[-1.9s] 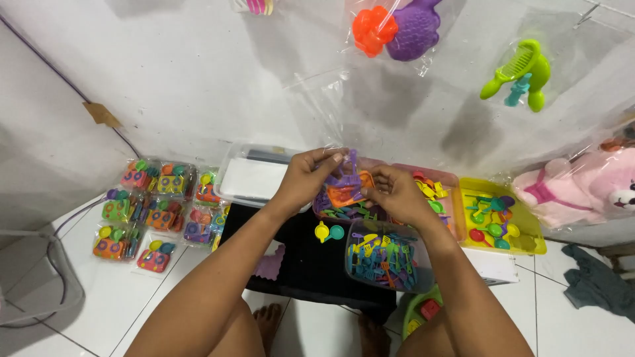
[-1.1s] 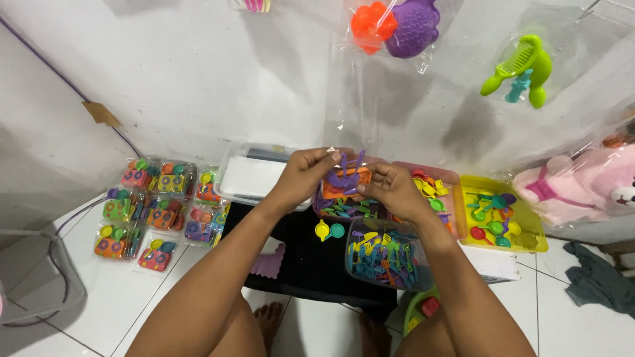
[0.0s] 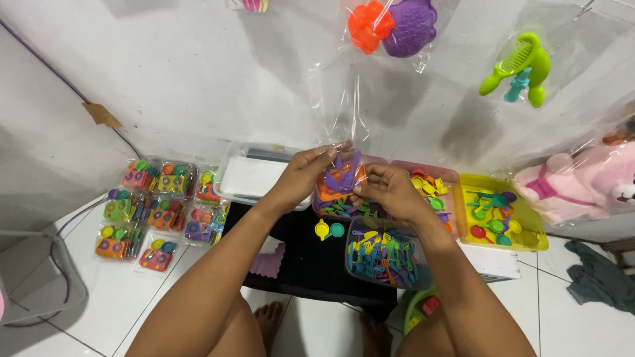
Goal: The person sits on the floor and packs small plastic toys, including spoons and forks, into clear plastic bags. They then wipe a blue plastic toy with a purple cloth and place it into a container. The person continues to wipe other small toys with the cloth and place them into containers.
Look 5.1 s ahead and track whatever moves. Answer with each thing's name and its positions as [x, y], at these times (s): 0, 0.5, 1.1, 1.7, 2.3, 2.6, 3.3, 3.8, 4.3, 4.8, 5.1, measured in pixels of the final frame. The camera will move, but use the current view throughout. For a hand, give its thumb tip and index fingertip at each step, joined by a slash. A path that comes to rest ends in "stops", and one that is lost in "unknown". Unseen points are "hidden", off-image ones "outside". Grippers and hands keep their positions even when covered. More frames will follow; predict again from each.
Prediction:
clear plastic bag with orange toy stove and purple utensils: [342, 171] [347, 171] [340, 188] [371, 187] [321, 185] [300, 172] [293, 183] [313, 211] [330, 218] [334, 215] [335, 212]
small yellow toy pot: [321, 229] [321, 229] [321, 229] [321, 229] [321, 229] [321, 229] [311, 227] [389, 164] [380, 163] [364, 182] [359, 174]
left hand: [336, 151]/[349, 149] [342, 161]/[356, 161] [331, 154]/[346, 147] [353, 189]/[333, 142] [312, 144]/[324, 131] [302, 143]/[309, 133] [303, 152]/[306, 143] [335, 183]/[337, 175] [353, 202]/[356, 195] [351, 201]/[354, 190] [348, 193]/[351, 180]
right hand: [356, 189]/[354, 177] [364, 170]/[362, 161] [356, 177]/[364, 178] [364, 161]/[363, 173] [340, 172]/[338, 160] [331, 223]/[328, 221] [322, 222]/[319, 217] [398, 166]/[398, 152] [381, 161]/[384, 154] [372, 166]/[367, 167] [368, 179]/[380, 141]

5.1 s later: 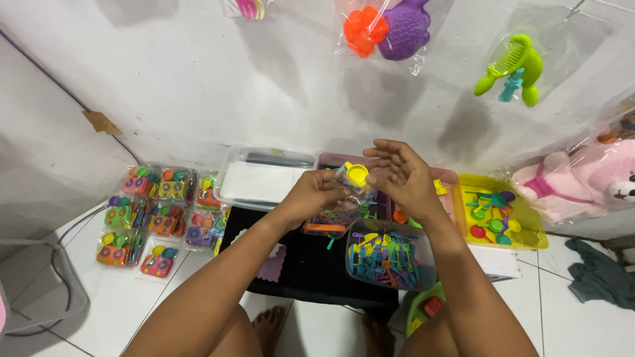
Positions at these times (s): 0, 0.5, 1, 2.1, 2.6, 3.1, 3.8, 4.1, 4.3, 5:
clear plastic bag with orange toy stove and purple utensils: [334, 213] [334, 212] [334, 212] [343, 193] [340, 183] [342, 178] [337, 177] [334, 177] [332, 180] [322, 174]
small yellow toy pot: [357, 175] [354, 171] [357, 172] [351, 193] [343, 174] [346, 166] [344, 161] [343, 162] [347, 172] [331, 169]
left hand: [347, 194]/[351, 180] [353, 191]/[354, 183] [353, 181]/[356, 173] [332, 168]/[341, 162] [324, 159]/[324, 136] [335, 169]/[337, 156] [336, 167]/[332, 157] [336, 163]/[329, 156] [332, 163]/[330, 152] [317, 152]/[321, 146]
right hand: [367, 179]/[378, 141] [366, 173]/[370, 172] [368, 165]/[375, 165] [364, 168]/[372, 144] [355, 194]/[359, 183] [355, 187]/[356, 167] [352, 184]/[354, 167] [349, 189]/[352, 171] [348, 194]/[351, 175] [347, 215]/[343, 207]

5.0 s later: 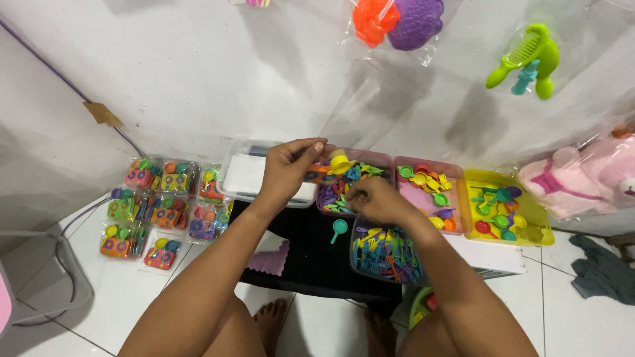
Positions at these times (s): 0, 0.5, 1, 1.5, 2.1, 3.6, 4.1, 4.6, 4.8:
clear plastic bag with orange toy stove and purple utensils: [327, 169] [323, 167] [324, 165] [321, 169] [338, 194] stops
small yellow toy pot: [339, 164] [337, 164] [337, 162] [334, 168] [345, 200] [350, 207] stops
small teal toy frying pan: [339, 228] [352, 213] [367, 197] [382, 180] [439, 142] [409, 153] [441, 142] [415, 151] [442, 136]
left hand: [323, 145]/[327, 140] [313, 142]/[319, 138] [309, 139]/[318, 137] [311, 144]/[317, 140] [340, 177]/[344, 175] stops
right hand: [352, 210]/[348, 202] [334, 219]/[332, 230] [335, 218]/[332, 229] [390, 177]/[387, 167] [442, 135]/[443, 128] [413, 144]/[410, 138] [446, 133]/[446, 127] [416, 143]/[415, 136] [450, 128]/[449, 120]

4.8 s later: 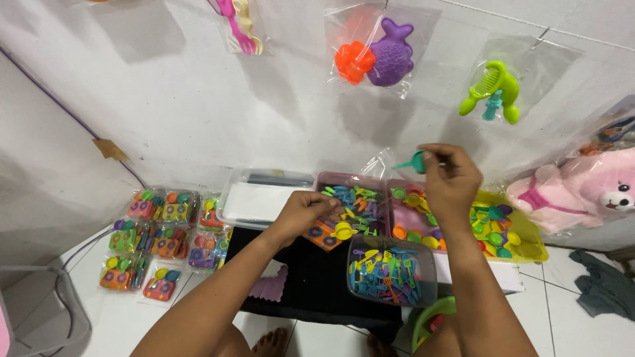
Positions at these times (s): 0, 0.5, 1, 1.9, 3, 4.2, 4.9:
clear plastic bag with orange toy stove and purple utensils: [331, 225] [333, 226] [334, 224] [341, 218] [335, 223] [342, 213] [355, 223]
small yellow toy pot: [343, 231] [344, 232] [345, 229] [351, 225] [342, 230] [350, 222] [362, 230]
small teal toy frying pan: [417, 163] [414, 165] [384, 181] [365, 202] [369, 194] [363, 189] [374, 184]
left hand: [334, 203]/[338, 205] [334, 204]/[338, 204] [335, 203]/[340, 202] [338, 200]/[341, 192] [337, 194]/[338, 189] [333, 181]/[339, 176] [351, 224]/[354, 217]
right hand: [427, 155]/[425, 148] [424, 157]/[419, 152] [388, 175]/[385, 171] [365, 192]/[364, 188] [349, 201]/[352, 179] [372, 172]/[367, 167] [383, 168]/[382, 158]

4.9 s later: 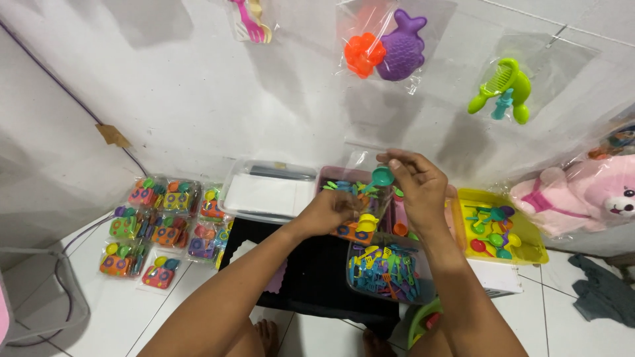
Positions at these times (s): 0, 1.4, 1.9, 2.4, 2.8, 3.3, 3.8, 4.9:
clear plastic bag with orange toy stove and purple utensils: [360, 216] [352, 208] [350, 207] [351, 210] [351, 204] [352, 200] [361, 193] [366, 190]
small yellow toy pot: [367, 223] [361, 206] [358, 201] [359, 200] [360, 194] [364, 190] [376, 183] [384, 179]
small teal toy frying pan: [381, 178] [354, 190] [351, 188] [345, 198] [342, 198] [344, 188] [356, 177] [364, 173]
left hand: [356, 217]/[359, 209] [351, 197]/[351, 185] [348, 179]/[347, 176] [348, 187]/[347, 183] [349, 183]/[347, 177] [345, 176]/[343, 172] [347, 198]/[344, 178] [347, 189]/[347, 182]
right hand: [392, 161]/[392, 151] [363, 203]/[364, 183] [364, 205]/[362, 184] [364, 202]/[361, 187] [364, 198]/[365, 184] [363, 189]/[369, 177] [372, 179]/[381, 166] [366, 183]/[375, 164]

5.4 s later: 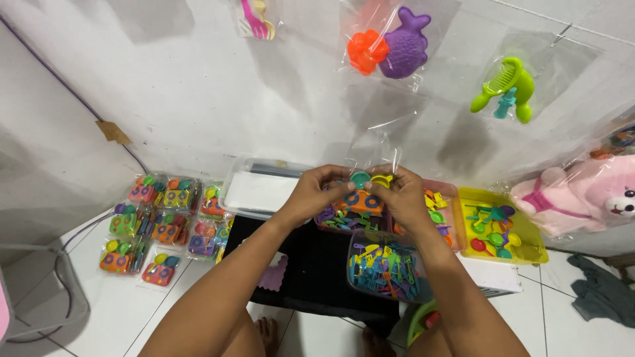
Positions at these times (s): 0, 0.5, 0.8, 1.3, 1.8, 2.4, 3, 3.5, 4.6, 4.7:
clear plastic bag with orange toy stove and purple utensils: [363, 193] [353, 193] [353, 193] [353, 193] [354, 194] [358, 199] [343, 208] [353, 192] [356, 187] [354, 186]
small yellow toy pot: [380, 182] [365, 186] [364, 185] [363, 187] [367, 197] [358, 196] [357, 205] [368, 189] [365, 185] [363, 184]
small teal toy frying pan: [360, 180] [345, 184] [344, 185] [343, 186] [349, 198] [339, 200] [337, 206] [348, 191] [347, 186] [344, 185]
left hand: [356, 189]/[352, 173] [341, 169]/[341, 169] [341, 168]/[343, 167] [333, 165]/[338, 162] [327, 162]/[333, 159] [342, 177]/[345, 175] [329, 166]/[332, 175] [341, 172]/[335, 164] [338, 178]/[339, 173] [340, 173]/[338, 172]
right hand: [363, 185]/[369, 169] [369, 172]/[369, 166] [370, 170]/[372, 171] [379, 168]/[379, 165] [377, 173]/[379, 164] [375, 177]/[382, 159] [396, 158]/[387, 161] [377, 174]/[393, 146] [376, 178]/[378, 176] [376, 177]/[377, 176]

